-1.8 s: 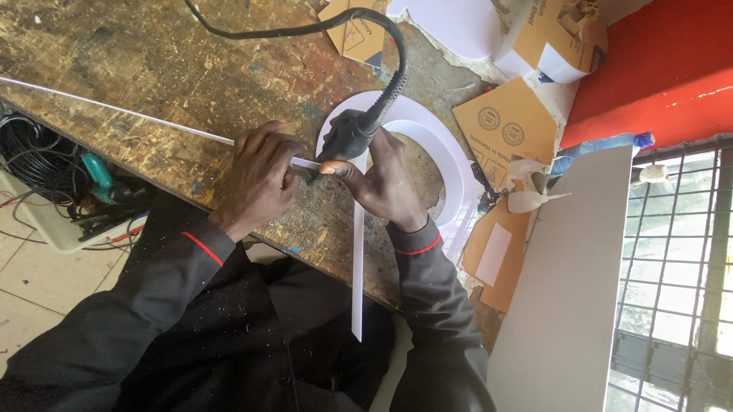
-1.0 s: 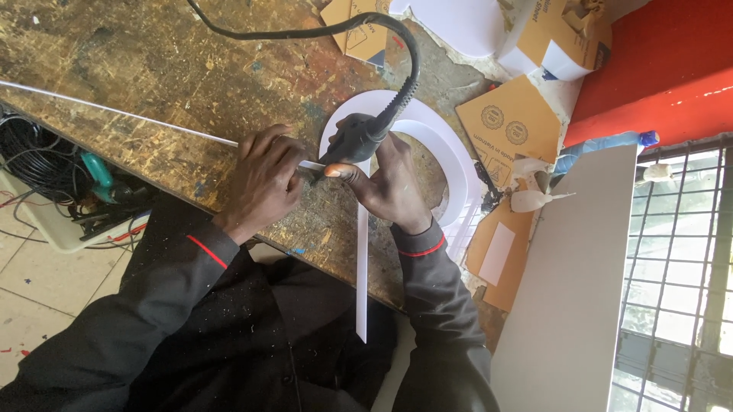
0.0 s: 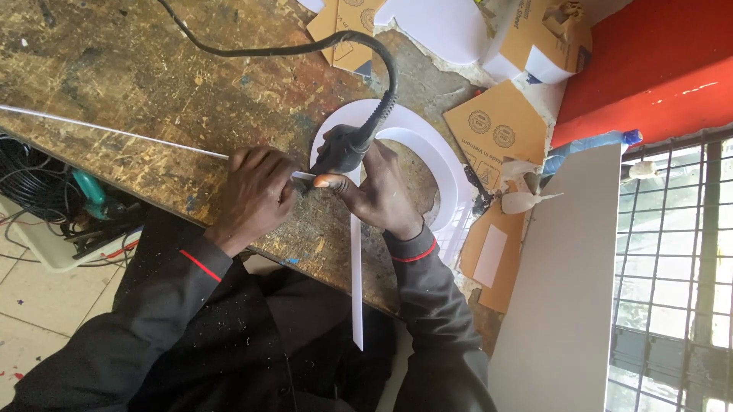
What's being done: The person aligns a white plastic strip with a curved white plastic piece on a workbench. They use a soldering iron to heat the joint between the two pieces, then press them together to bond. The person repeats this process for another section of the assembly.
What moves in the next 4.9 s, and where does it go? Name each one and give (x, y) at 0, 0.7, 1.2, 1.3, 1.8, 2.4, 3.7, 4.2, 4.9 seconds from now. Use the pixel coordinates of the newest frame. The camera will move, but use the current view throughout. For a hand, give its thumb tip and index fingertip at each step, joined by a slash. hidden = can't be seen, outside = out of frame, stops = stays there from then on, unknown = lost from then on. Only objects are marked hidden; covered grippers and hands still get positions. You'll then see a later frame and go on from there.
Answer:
left hand: (285, 182)/(295, 172) (284, 179)/(297, 171) (286, 180)/(298, 173) (286, 180)/(297, 172) (284, 180)/(298, 170) (283, 180)/(298, 169) (278, 177)/(294, 149) (274, 179)/(290, 150) (270, 175)/(282, 157)

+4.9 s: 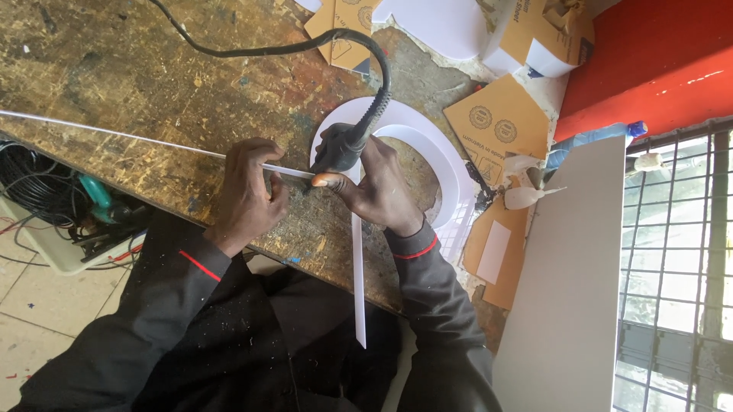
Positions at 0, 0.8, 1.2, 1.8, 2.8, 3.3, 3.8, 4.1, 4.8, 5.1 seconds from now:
black corded heating iron: (339, 149) (339, 149) (340, 150) (339, 150) (336, 147) (341, 151) (344, 154) (347, 159) stops
curved white plastic letter piece: (421, 127) (421, 127) (421, 127) (421, 127) (421, 127) (421, 127) (417, 129) (388, 101) (294, 90) (288, 99)
long white plastic strip: (174, 145) (174, 146) (177, 147) (179, 145) (191, 148) (218, 151) (158, 139) (132, 143) (112, 139) (120, 133)
left hand: (270, 175)/(281, 156) (270, 175)/(281, 153) (270, 174)/(282, 151) (274, 175)/(287, 155) (270, 179)/(287, 157) (330, 109)/(331, 115) (383, 131)/(399, 118) (355, 105)/(371, 105) (268, 187)/(285, 169) (260, 173)/(281, 173)
right hand: (310, 180)/(320, 134) (310, 180)/(320, 139) (311, 180)/(322, 137) (312, 181)/(325, 140) (315, 182)/(330, 130) (318, 187)/(331, 137) (323, 187)/(332, 141) (325, 191)/(333, 150) (323, 197)/(315, 173) (324, 197)/(316, 175)

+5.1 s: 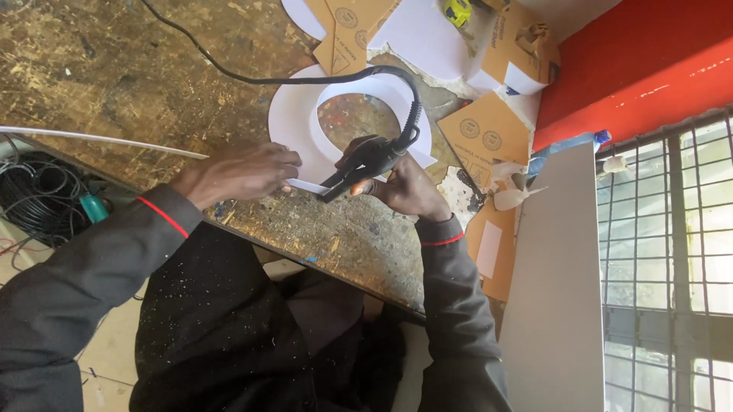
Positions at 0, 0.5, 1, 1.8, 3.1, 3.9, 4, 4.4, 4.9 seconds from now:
black corded heating iron: (366, 161) (385, 174) (381, 176) (425, 112) hidden hidden hidden hidden hidden
curved white plastic letter piece: (307, 114) (306, 117) (303, 123) (302, 118) (319, 158) (322, 163) (322, 163) (323, 161) (317, 156)
long white plastic strip: (155, 147) (184, 149) (187, 158) (182, 162) (216, 172) (234, 175) (235, 174) (234, 174) (226, 173)
left hand: (277, 181)/(296, 181) (285, 182)/(294, 188) (281, 186)/(290, 191) (276, 192)/(295, 194) (296, 192)/(314, 186) (321, 198)/(327, 197) (322, 197)/(325, 198) stops
right hand: (348, 193)/(342, 174) (365, 208)/(357, 188) (364, 208)/(356, 185) (407, 140)/(435, 99) (342, 186)/(346, 166) stops

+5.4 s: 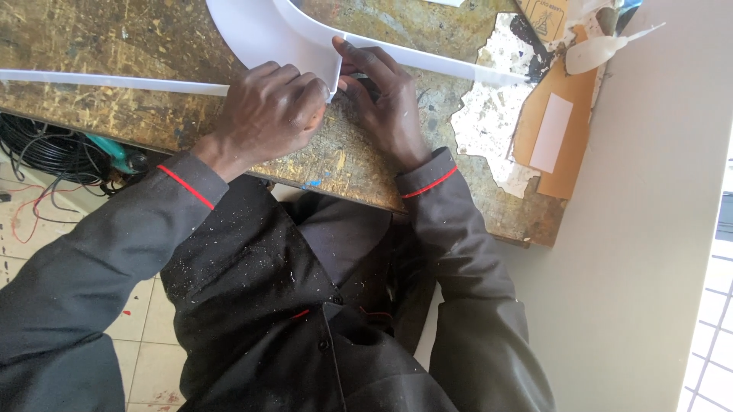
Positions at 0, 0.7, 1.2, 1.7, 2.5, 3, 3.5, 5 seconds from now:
curved white plastic letter piece: (269, 30) (263, 21) (264, 25) (262, 18) (262, 25) (259, 9) outside outside
long white plastic strip: (160, 85) (159, 85) (165, 84) (159, 86) (123, 84) (120, 86) (118, 86) outside
left hand: (314, 93)/(315, 98) (312, 93)/(313, 99) (298, 105)/(319, 75) (293, 98)/(310, 70) (237, 97)/(251, 81) (240, 100)/(253, 80) (249, 105)/(252, 78) outside
right hand: (335, 78)/(337, 39) (340, 79)/(339, 37) (344, 76)/(345, 31) (337, 75)/(342, 36) (353, 66)/(349, 29) (344, 76)/(348, 28) (333, 94)/(326, 67) outside

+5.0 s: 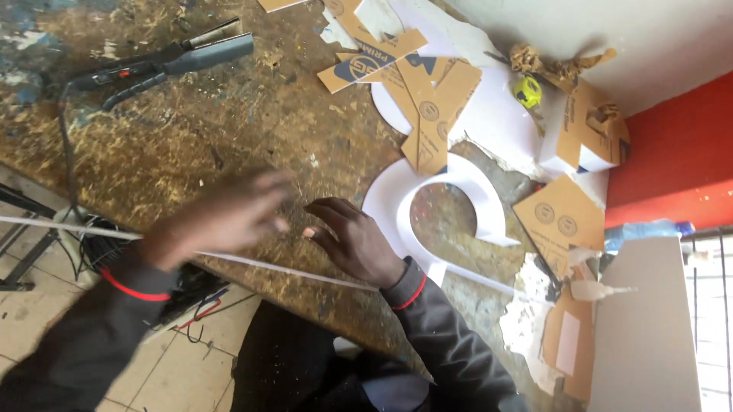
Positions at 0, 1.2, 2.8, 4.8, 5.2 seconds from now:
black corded heating iron: (160, 65) (404, 214) (272, 305) outside outside
left hand: (281, 222)/(281, 197) (381, 237)/(388, 223) unknown
right hand: (303, 226)/(303, 210) (375, 214)/(378, 163) (247, 309)/(198, 299) outside outside

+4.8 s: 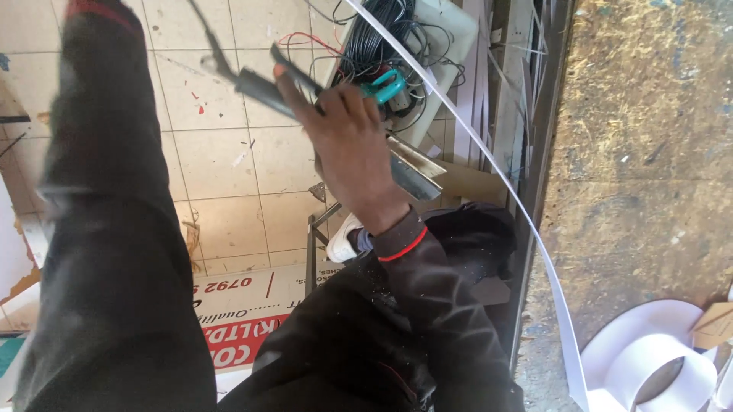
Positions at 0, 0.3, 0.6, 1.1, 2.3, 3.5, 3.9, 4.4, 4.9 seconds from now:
black corded heating iron: (338, 128) (364, 176) (493, 279) outside outside outside outside outside outside
curved white plastic letter piece: (641, 343) (641, 343) (641, 343) (641, 343) (605, 320) (609, 336) (600, 325) (617, 312) (627, 304)
long white plastic strip: (481, 147) (481, 147) (481, 147) (481, 147) (445, 128) (458, 126) (465, 125) (464, 134) (457, 131)
left hand: outside/(187, 7) (272, 130)/(283, 125) (365, 190)/(368, 196) (682, 376)/(674, 351) (556, 345)/(592, 352) (580, 377)/(580, 387) (572, 358)/(576, 361) (558, 345)/(564, 352) (549, 336)/(573, 351)
right hand: (321, 114)/(281, 75) (367, 190)/(355, 148) (470, 304)/(536, 261) outside outside outside outside outside outside

